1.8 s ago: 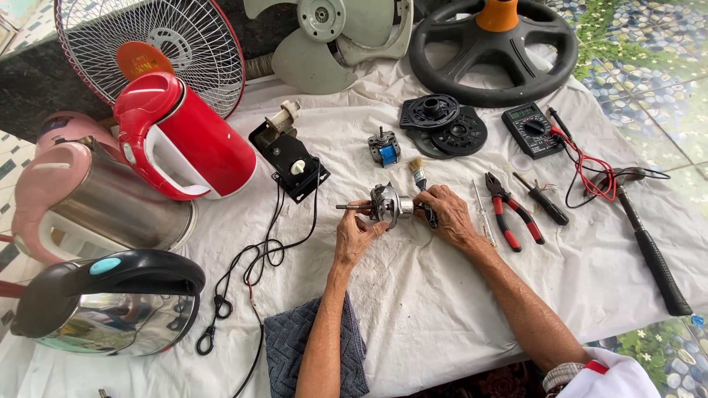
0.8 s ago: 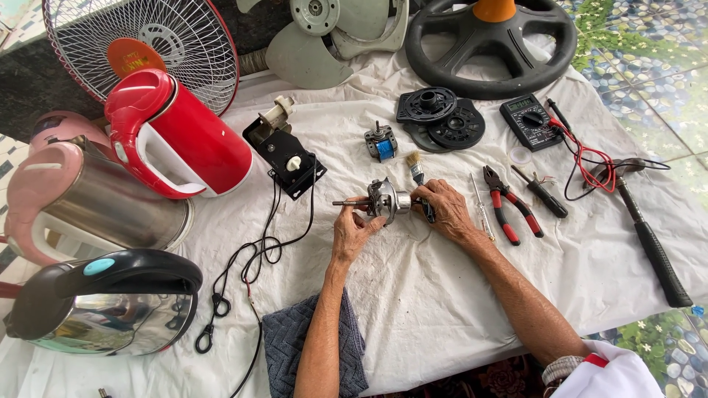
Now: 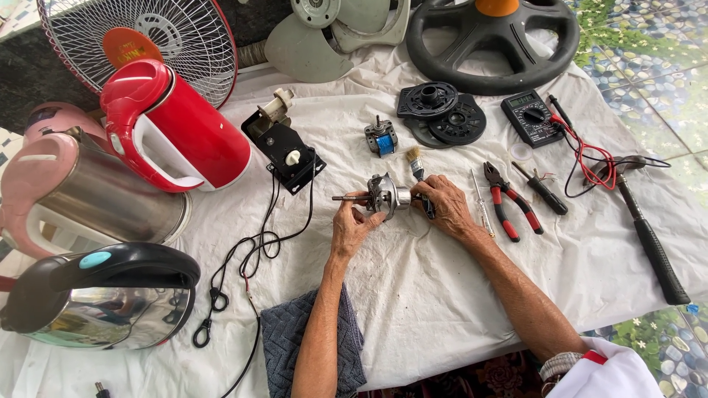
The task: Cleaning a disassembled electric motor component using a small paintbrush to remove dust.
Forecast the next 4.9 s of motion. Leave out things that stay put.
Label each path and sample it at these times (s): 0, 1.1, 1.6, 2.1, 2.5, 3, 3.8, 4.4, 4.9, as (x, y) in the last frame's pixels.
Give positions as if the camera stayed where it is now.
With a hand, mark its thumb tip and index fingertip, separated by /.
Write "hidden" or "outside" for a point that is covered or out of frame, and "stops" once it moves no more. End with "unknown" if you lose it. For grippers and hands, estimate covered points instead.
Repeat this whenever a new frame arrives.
right hand: (409, 203)/(417, 198) (411, 202)/(416, 196) (412, 202)/(416, 196) (412, 201)/(418, 196) (413, 204)/(416, 197) (414, 202)/(416, 196) (414, 202)/(415, 196) (413, 201)/(416, 196) (397, 213)/(404, 205)

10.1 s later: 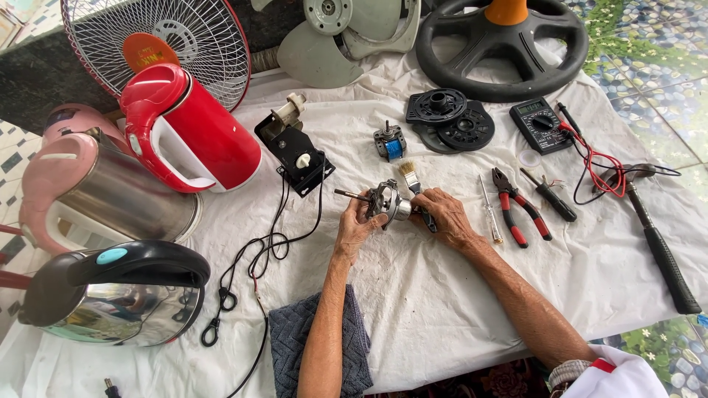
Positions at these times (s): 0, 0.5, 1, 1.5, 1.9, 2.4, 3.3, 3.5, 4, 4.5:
small paintbrush: (417, 192) (417, 193) (418, 192) (416, 193) (421, 191) (447, 168) (387, 177) (390, 177) (375, 183) (384, 181)
left hand: (389, 218)/(372, 191) (389, 218)/(371, 191) (388, 218)/(371, 192) (388, 219)/(371, 193) (389, 219)/(371, 193) (394, 223)/(374, 192) (398, 229)/(375, 190) stops
right hand: (410, 218)/(414, 209) (407, 219)/(413, 210) (409, 219)/(414, 210) (406, 220)/(410, 210) (417, 211)/(413, 203) (457, 158)/(437, 159) (373, 181)/(376, 177) (376, 175)/(382, 173) (357, 188)/(360, 187) (369, 175)/(376, 174)

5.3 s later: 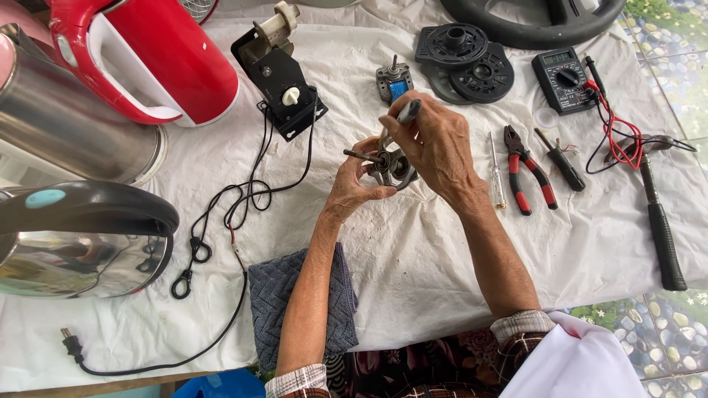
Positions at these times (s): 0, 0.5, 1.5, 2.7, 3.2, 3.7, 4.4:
silver motor housing with shaft: (393, 167) (396, 158) (397, 159) (399, 150) stops
small paintbrush: (396, 124) (443, 135) (426, 149) (440, 139) stops
left hand: (400, 194)/(381, 138) (396, 189)/(379, 139) (396, 193)/(378, 137) (384, 163)/(370, 138) (390, 169)/(377, 145) stops
right hand: (383, 116)/(389, 115) (435, 140)/(430, 135) (420, 170)/(419, 165) (425, 162)/(429, 155) stops

